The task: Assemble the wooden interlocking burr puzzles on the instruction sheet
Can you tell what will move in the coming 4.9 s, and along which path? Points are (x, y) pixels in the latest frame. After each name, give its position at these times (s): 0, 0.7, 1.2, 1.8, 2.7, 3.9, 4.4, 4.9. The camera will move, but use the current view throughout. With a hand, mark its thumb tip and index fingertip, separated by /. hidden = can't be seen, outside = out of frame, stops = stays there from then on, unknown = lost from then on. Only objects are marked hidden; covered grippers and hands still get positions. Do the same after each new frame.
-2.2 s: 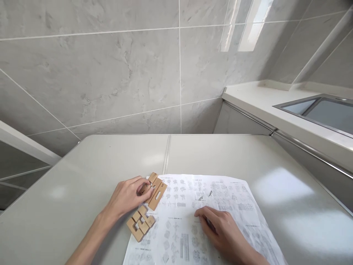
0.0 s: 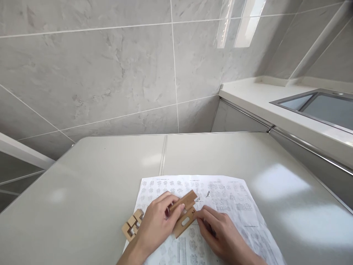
flat wooden slat with oval slot: (185, 222) (191, 228) (190, 229) (194, 233) (205, 201) (203, 198) (203, 199) (200, 201)
flat notched wooden slat: (183, 202) (174, 193) (170, 189) (169, 189) (171, 197) stops
left hand: (184, 203)/(182, 213) (175, 200)/(181, 216) (171, 206)/(175, 191) (180, 210)/(181, 203) (183, 212)/(182, 215) (187, 211)/(187, 229) stops
right hand: (201, 219)/(196, 227) (193, 231)/(190, 225) (193, 231)/(190, 225) (194, 236)/(196, 229) (208, 204)/(208, 216) (209, 211)/(200, 193) (211, 213)/(200, 194) (211, 215)/(198, 196)

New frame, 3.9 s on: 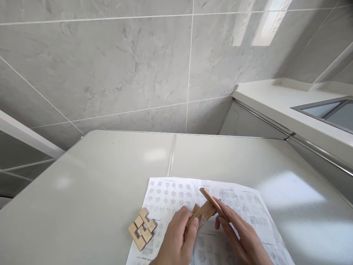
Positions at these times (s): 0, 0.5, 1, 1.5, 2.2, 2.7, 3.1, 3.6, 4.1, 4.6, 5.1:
flat wooden slat with oval slot: (214, 204) (213, 204) (211, 206) (210, 206) (209, 206) (198, 215) (200, 218) (204, 211) (206, 214) (204, 218) (205, 219)
flat notched wooden slat: (202, 213) (202, 213) (201, 215) (201, 215) (201, 215) (204, 214) (205, 215) (204, 218) (204, 222) (206, 223) (205, 225)
left hand: (198, 217)/(197, 235) (198, 218)/(196, 235) (198, 218)/(196, 235) (197, 217)/(195, 235) (197, 218)/(194, 236) (197, 218)/(202, 232) (204, 224)/(212, 229) (205, 226)/(201, 245) (206, 229)/(201, 249) (208, 230)/(202, 250) (208, 231)/(203, 251)
right hand: (222, 219)/(212, 199) (223, 221)/(213, 200) (224, 224)/(211, 202) (223, 223)/(211, 202) (221, 227)/(213, 202) (214, 235)/(202, 208) (216, 228)/(205, 208) (219, 224)/(206, 205) (216, 226)/(205, 210) (216, 229)/(205, 215) (215, 228)/(204, 212)

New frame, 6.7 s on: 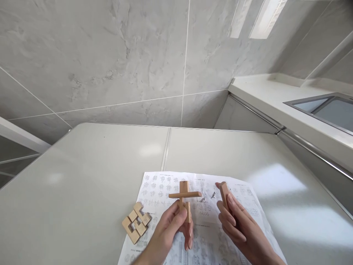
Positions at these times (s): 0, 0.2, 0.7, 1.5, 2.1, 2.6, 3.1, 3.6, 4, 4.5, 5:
flat wooden slat with oval slot: (185, 195) (184, 195) (197, 209) (196, 213) (191, 208) (193, 217) (206, 227) (210, 235) (204, 211) (235, 179) (246, 181)
flat notched wooden slat: (185, 202) (184, 202) (196, 216) (197, 221) (194, 216) (198, 226) (203, 234) (204, 234) (201, 215) (233, 181) (243, 181)
flat notched wooden slat: (227, 201) (223, 197) (219, 218) (215, 221) (210, 215) (208, 219) (197, 225) (199, 231) (197, 209) (236, 181) (245, 177)
left hand: (188, 208)/(191, 225) (188, 208)/(191, 225) (196, 219)/(200, 237) (199, 230)/(204, 241) (195, 225)/(199, 242) (201, 238)/(214, 247) (206, 246)/(209, 263) (203, 247)/outside (196, 219)/(204, 245) (196, 217)/(200, 236) (205, 231)/(205, 243)
right hand: (224, 194)/(216, 197) (226, 197)/(225, 211) (221, 218)/(204, 218) (219, 220)/(199, 208) (214, 214)/(209, 220) (211, 216)/(210, 228) (206, 221)/(205, 233) (209, 228)/(214, 244) (208, 217)/(206, 233) (231, 189)/(230, 193) (241, 186)/(241, 186)

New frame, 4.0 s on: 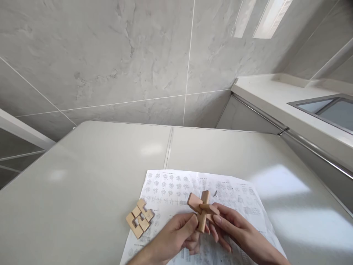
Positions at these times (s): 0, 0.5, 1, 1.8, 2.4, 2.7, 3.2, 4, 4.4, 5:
flat wooden slat with oval slot: (206, 208) (237, 178) (249, 181) (254, 178) stops
flat notched wooden slat: (203, 212) (235, 180) (246, 180) (252, 178) stops
flat notched wooden slat: (200, 206) (239, 180) (248, 177) (254, 178) stops
pale notched wooden block: (134, 226) (134, 226) (134, 226) (137, 230) (159, 213) (193, 211) (189, 207) (188, 201) (190, 204) (193, 210)
pale notched wooden block: (141, 219) (141, 219) (141, 219) (140, 222) (165, 210) (201, 212) (199, 199) stops
pale notched wooden block: (145, 211) (145, 211) (145, 211) (145, 214) (170, 204) (206, 209) (209, 208) (205, 193) (199, 205) (194, 208)
left hand: (199, 215)/(207, 240) (199, 213)/(203, 232) (208, 227)/(208, 239) (148, 222)/(140, 204) (173, 214)/(166, 191) (207, 224)/(212, 202) (194, 225)/(194, 200) (187, 214)/(191, 188) (189, 218)/(192, 190) (190, 228)/(197, 194)
right hand: (211, 214)/(209, 229) (233, 187)/(232, 191) (244, 184)/(244, 184) (230, 191)/(234, 197) (221, 197)/(221, 203) (213, 203)/(214, 211) (212, 200)/(213, 208) (209, 205)/(205, 201) (208, 210)/(200, 203) (205, 213)/(198, 207)

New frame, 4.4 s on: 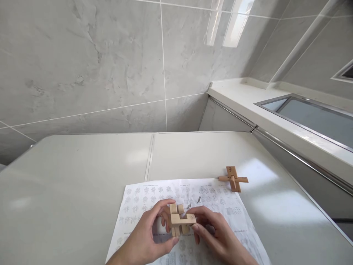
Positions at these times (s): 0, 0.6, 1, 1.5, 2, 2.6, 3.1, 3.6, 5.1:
pale notched wooden block: (175, 220) (178, 227) (178, 230) (178, 233) (178, 236) (172, 222) (172, 220) (172, 218) (179, 235)
pale notched wooden block: (183, 220) (183, 220) (183, 220) (183, 220) (183, 220) (183, 224) (185, 224) (185, 221) (184, 236)
pale notched wooden block: (183, 220) (178, 225) (178, 224) (177, 227) (178, 228) (171, 215) (171, 212) (171, 211) (176, 228)
left hand: (174, 238)/(176, 205) (175, 250)/(181, 208) (177, 255)/(182, 211) (177, 262)/(182, 217) outside/(182, 222) (174, 246)/(174, 209) (174, 241)/(173, 205) (176, 239)/(174, 204) (184, 261)/(187, 217)
right hand: (192, 225)/(185, 218) (191, 228)/(183, 223) (192, 226)/(184, 220) (191, 229)/(184, 222) (191, 230)/(183, 223) (191, 228)/(185, 220) (186, 232)/(186, 227) (192, 228)/(183, 218) (191, 241)/(186, 234)

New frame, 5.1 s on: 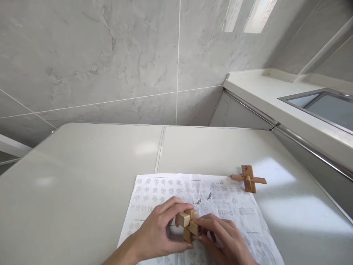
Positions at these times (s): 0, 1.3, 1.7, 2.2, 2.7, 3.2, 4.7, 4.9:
pale notched wooden block: (189, 227) (192, 235) (195, 219) (228, 181) (233, 182) (233, 187) stops
pale notched wooden block: (194, 228) (193, 232) (197, 221) (229, 183) (234, 184) (235, 188) stops
pale notched wooden block: (185, 219) (191, 241) (194, 226) (226, 179) (231, 181) (231, 186) stops
left hand: (191, 251)/(197, 210) (186, 251)/(201, 228) (190, 247)/(196, 208) (167, 194)/(170, 189) (143, 169)/(143, 168) (142, 173)/(143, 171) stops
right hand: (200, 233)/(195, 226) (194, 240)/(209, 249) (199, 224)/(211, 242) (229, 185)/(230, 199) (225, 188)/(224, 203) (205, 216)/(210, 227) (206, 214)/(207, 219) (206, 212)/(207, 218)

